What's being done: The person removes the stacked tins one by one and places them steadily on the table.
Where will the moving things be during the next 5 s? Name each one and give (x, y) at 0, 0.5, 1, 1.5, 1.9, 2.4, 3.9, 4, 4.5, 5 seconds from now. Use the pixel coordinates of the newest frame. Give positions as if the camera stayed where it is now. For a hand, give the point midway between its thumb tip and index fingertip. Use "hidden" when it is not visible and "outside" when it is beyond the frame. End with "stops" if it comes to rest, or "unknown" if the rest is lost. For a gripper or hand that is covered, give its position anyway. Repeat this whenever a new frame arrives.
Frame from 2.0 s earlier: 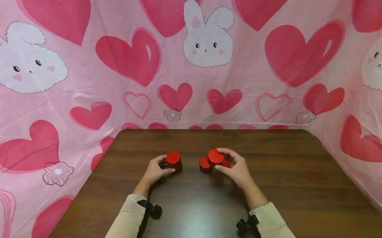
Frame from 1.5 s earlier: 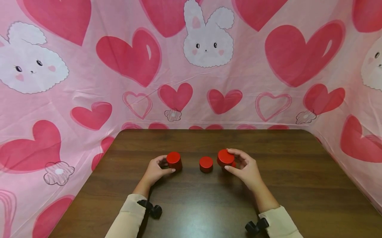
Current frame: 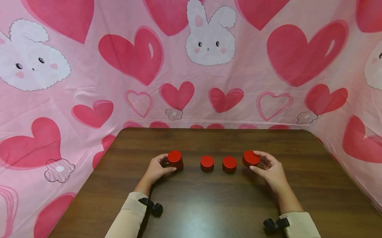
right hand: (254, 160) (253, 164) (253, 167) (254, 167) (255, 163) (256, 158) (206, 157) (204, 157) (196, 156) (186, 156)

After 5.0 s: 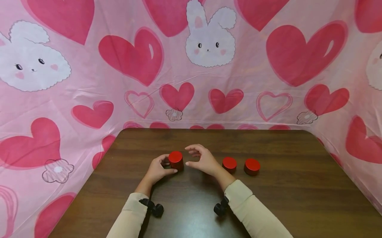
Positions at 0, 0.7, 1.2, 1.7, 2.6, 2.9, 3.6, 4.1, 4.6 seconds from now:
round red tin: (175, 158) (176, 158) (176, 159) (177, 158) (186, 155) (193, 155) (203, 156) (209, 157) (215, 158)
right hand: (185, 157) (177, 160) (176, 160) (177, 159) (186, 157) (194, 157) (204, 157) (211, 159) (217, 160)

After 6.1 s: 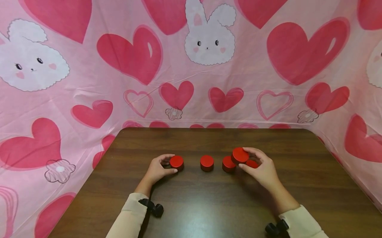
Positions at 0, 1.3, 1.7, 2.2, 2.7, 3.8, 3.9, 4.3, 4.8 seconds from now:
round red tin: (240, 156) (265, 159) (271, 160) (274, 163) (273, 166) stops
right hand: (243, 158) (269, 162) (275, 163) (278, 165) (276, 167) stops

